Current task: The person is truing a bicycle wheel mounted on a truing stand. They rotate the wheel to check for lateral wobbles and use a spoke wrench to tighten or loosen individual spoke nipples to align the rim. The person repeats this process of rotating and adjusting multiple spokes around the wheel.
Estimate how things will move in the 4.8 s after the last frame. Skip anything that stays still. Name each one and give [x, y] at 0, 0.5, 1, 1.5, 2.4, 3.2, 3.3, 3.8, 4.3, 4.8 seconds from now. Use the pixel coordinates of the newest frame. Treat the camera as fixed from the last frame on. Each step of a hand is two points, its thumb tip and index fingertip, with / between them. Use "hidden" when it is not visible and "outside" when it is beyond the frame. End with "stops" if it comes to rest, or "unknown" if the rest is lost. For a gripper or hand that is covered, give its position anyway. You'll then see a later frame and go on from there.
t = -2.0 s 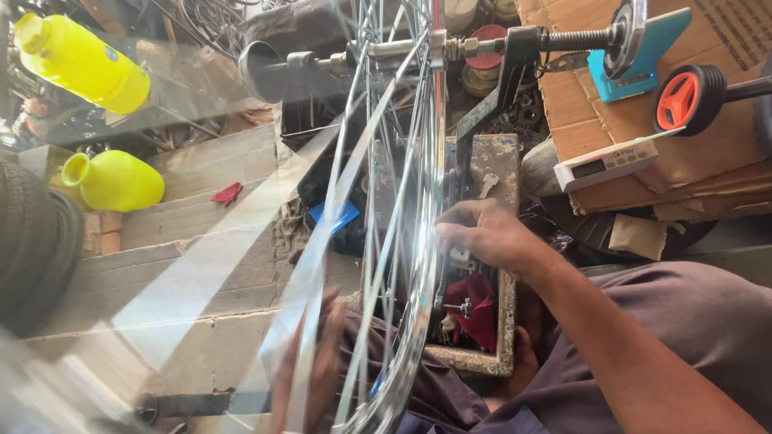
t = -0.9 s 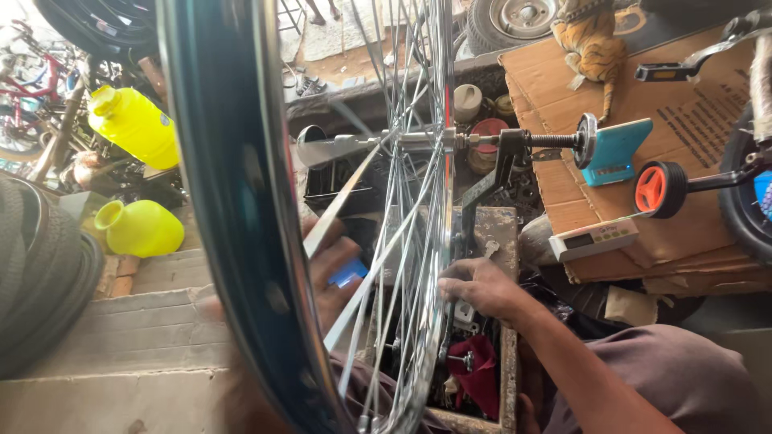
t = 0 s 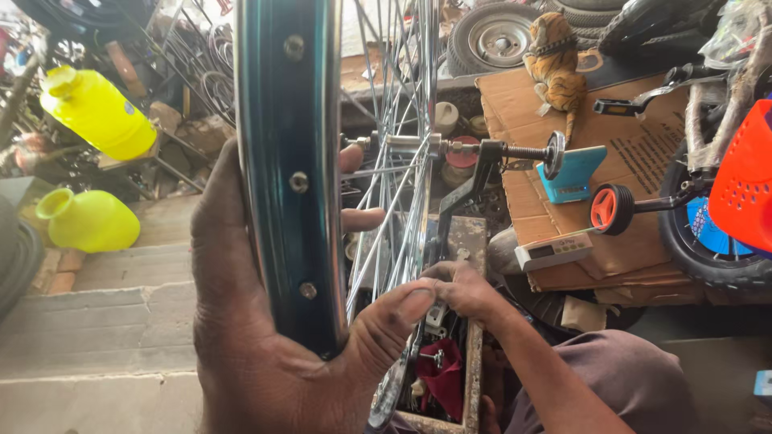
chrome spoked bicycle wheel with blue rim channel: [332, 193] [329, 216] [333, 244] [387, 231] [472, 218] [448, 219] [457, 222] [394, 220] stops
small round metal spoke wrench: hidden hidden hidden hidden hidden [489, 359] [481, 356] [441, 342] hidden hidden
left hand: [419, 278]/[249, 136] [399, 313]/[242, 164] [401, 421]/[314, 264] [364, 396]/[341, 350] [379, 344]/[381, 329] [383, 340]/[383, 326] [383, 339]/[382, 324] [381, 355]/[387, 340] stops
right hand: [423, 284]/[420, 280] [424, 288]/[419, 283] [421, 300]/[411, 298] [420, 290]/[415, 289] [471, 320]/[478, 327] [465, 330]/[465, 327] [466, 336]/[466, 331] [436, 326]/[433, 326] [435, 338]/[434, 323] [434, 338]/[434, 324]

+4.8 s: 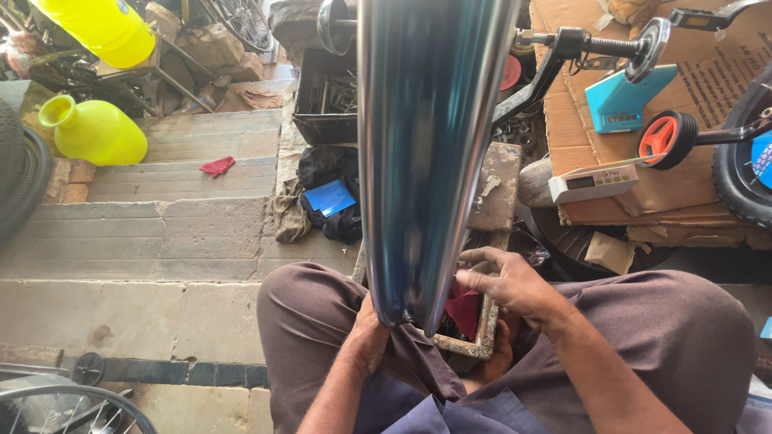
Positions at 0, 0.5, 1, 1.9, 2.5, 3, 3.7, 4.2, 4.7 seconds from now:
chrome spoked bicycle wheel with blue rim channel: [431, 151] [432, 153] [411, 145] [431, 139] [368, 142] [367, 150] [371, 152] [363, 153] [400, 159]
small round metal spoke wrench: hidden hidden hidden [487, 233] [445, 252] [436, 257] [430, 258] [451, 248] [452, 248]
left hand: [406, 290]/[408, 278] [405, 294]/[403, 278] [405, 308]/[408, 298] [362, 261]/[377, 250] [433, 211]/[439, 203] [416, 224]/[426, 206] [416, 247]/[420, 244] [446, 253]/[438, 243] [428, 258]/[435, 258]
right hand: [464, 277]/[461, 264] [462, 275]/[460, 261] [492, 232]/[491, 236] [497, 236]/[486, 213] [452, 251]/[438, 237] [440, 252]/[435, 247] [432, 248]/[426, 242] [452, 236]/[443, 236] [452, 233]/[444, 235]

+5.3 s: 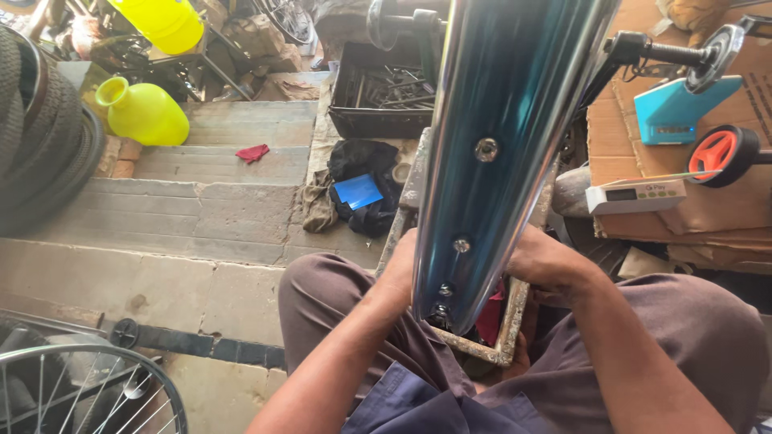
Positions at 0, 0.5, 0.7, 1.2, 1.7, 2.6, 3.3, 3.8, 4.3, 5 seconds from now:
chrome spoked bicycle wheel with blue rim channel: [501, 151] [453, 155] [436, 154] [425, 158] [425, 149] [367, 140] [541, 146] [509, 159] [541, 178] [527, 180]
small round metal spoke wrench: [484, 239] [486, 232] [476, 240] [479, 234] [463, 239] hidden hidden hidden hidden hidden
left hand: [448, 247]/[452, 246] [434, 231]/[439, 225] [445, 250]/[449, 234] [425, 253]/[436, 246] [406, 242]/[419, 236] [445, 241]/[448, 226] [451, 241]/[452, 218] [459, 264]/[456, 232] [448, 250]/[446, 244] [417, 193]/[421, 187]
right hand: [477, 258]/[468, 239] [489, 228]/[487, 217] [480, 241]/[476, 232] [488, 236]/[483, 219] [466, 240]/[466, 229] [573, 254]/[572, 244] [509, 212]/[511, 199] [559, 219]/[557, 199] [502, 262]/[499, 248] [479, 252]/[475, 238]

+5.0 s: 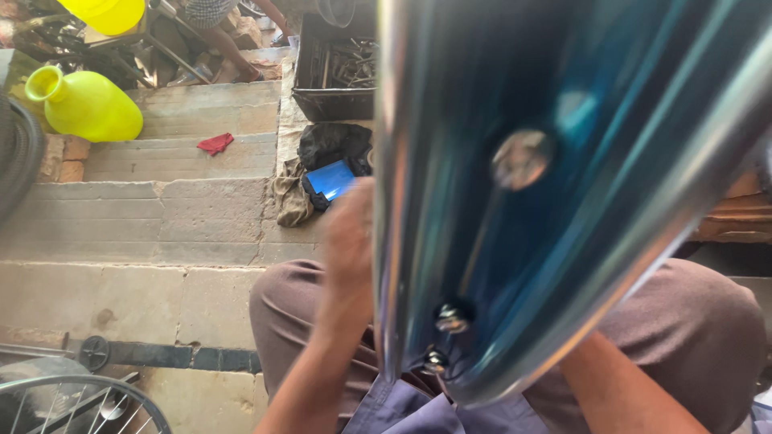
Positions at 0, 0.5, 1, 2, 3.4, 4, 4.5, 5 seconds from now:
chrome spoked bicycle wheel with blue rim channel: [531, 181] [543, 186] [420, 180] [421, 194] [379, 186] [360, 175] stops
small round metal spoke wrench: hidden hidden [464, 242] [507, 248] [491, 228] [457, 255] [458, 261] [468, 229]
left hand: [403, 203]/[408, 194] [447, 350]/[412, 316] [359, 388]/[354, 385] [420, 329]/[411, 281] [401, 304]/[398, 268] [441, 237]/[449, 237] [454, 246]/[450, 247] [480, 256]/[453, 248]
right hand: [473, 245]/[468, 229] [462, 252]/[457, 234] [472, 245]/[465, 233] [486, 263]/[489, 254] [497, 235]/[490, 216] [464, 261]/[450, 252] [467, 262]/[457, 256] [470, 215]/[466, 219]

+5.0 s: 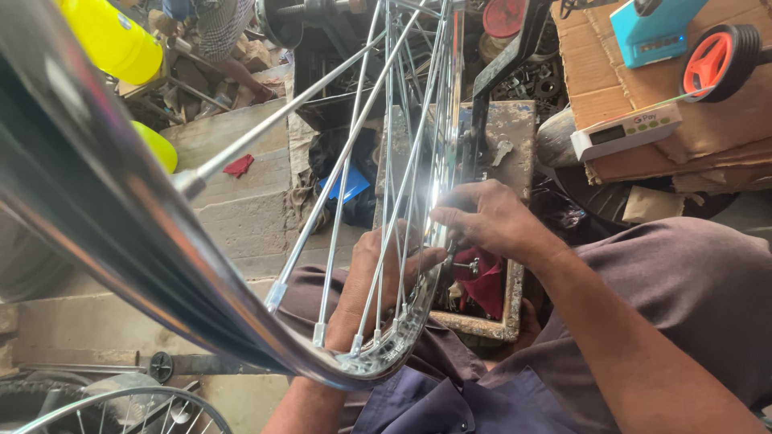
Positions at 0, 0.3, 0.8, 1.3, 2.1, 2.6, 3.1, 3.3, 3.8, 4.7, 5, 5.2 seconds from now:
chrome spoked bicycle wheel with blue rim channel: [314, 193] [303, 188] [309, 185] [305, 187] [297, 189] [297, 186] [311, 188] [304, 188] [298, 197] [290, 186] stops
small round metal spoke wrench: [439, 225] [440, 217] [445, 204] [450, 191] hidden hidden hidden [423, 250] [401, 299] [406, 264] [410, 266] [412, 268]
left hand: [445, 253]/[422, 247] [441, 263]/[428, 258] [422, 239]/[417, 228] [433, 243]/[422, 231] [439, 254]/[441, 251] [405, 240]/[420, 241] [410, 262]/[421, 247] [421, 262]/[431, 252] [395, 293]/[425, 282] [399, 262]/[404, 243] [406, 275]/[420, 253] [420, 281]/[431, 263]
right hand: [436, 212]/[438, 215] [435, 208]/[438, 202] [440, 189]/[441, 206] [438, 201]/[441, 178] [435, 189]/[436, 205] [436, 187]/[439, 203] [432, 196]/[437, 216] [430, 198]/[435, 217] [421, 223]/[429, 247] [435, 195]/[438, 201] [433, 198]/[437, 193] [432, 200]/[438, 199]

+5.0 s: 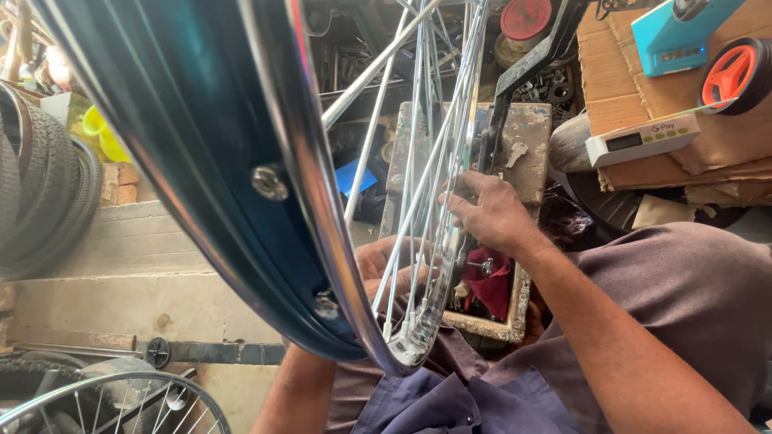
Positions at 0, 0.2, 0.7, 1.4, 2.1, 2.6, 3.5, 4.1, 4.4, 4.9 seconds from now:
chrome spoked bicycle wheel with blue rim channel: [302, 181] [304, 181] [320, 191] [310, 183] [313, 197] [322, 183] [405, 177] [346, 167] [362, 162] [426, 164]
small round metal spoke wrench: [420, 261] [423, 263] [429, 268] [419, 263] [422, 282] hidden hidden hidden hidden hidden
left hand: [418, 269]/[430, 249] [432, 275]/[441, 258] [442, 280]/[439, 280] [432, 267]/[437, 249] [423, 288]/[447, 279] [432, 253]/[428, 250] [394, 260]/[408, 256] [398, 248]/[409, 238] [404, 249]/[415, 238] [420, 245]/[433, 239]
right hand: [443, 196]/[446, 191] [442, 198]/[447, 197] [446, 193]/[445, 201] [449, 188]/[449, 199] [448, 207]/[453, 224] [447, 184]/[445, 181] [454, 195]/[447, 182] [445, 180]/[452, 155] [443, 176]/[448, 167] [467, 203]/[471, 171]

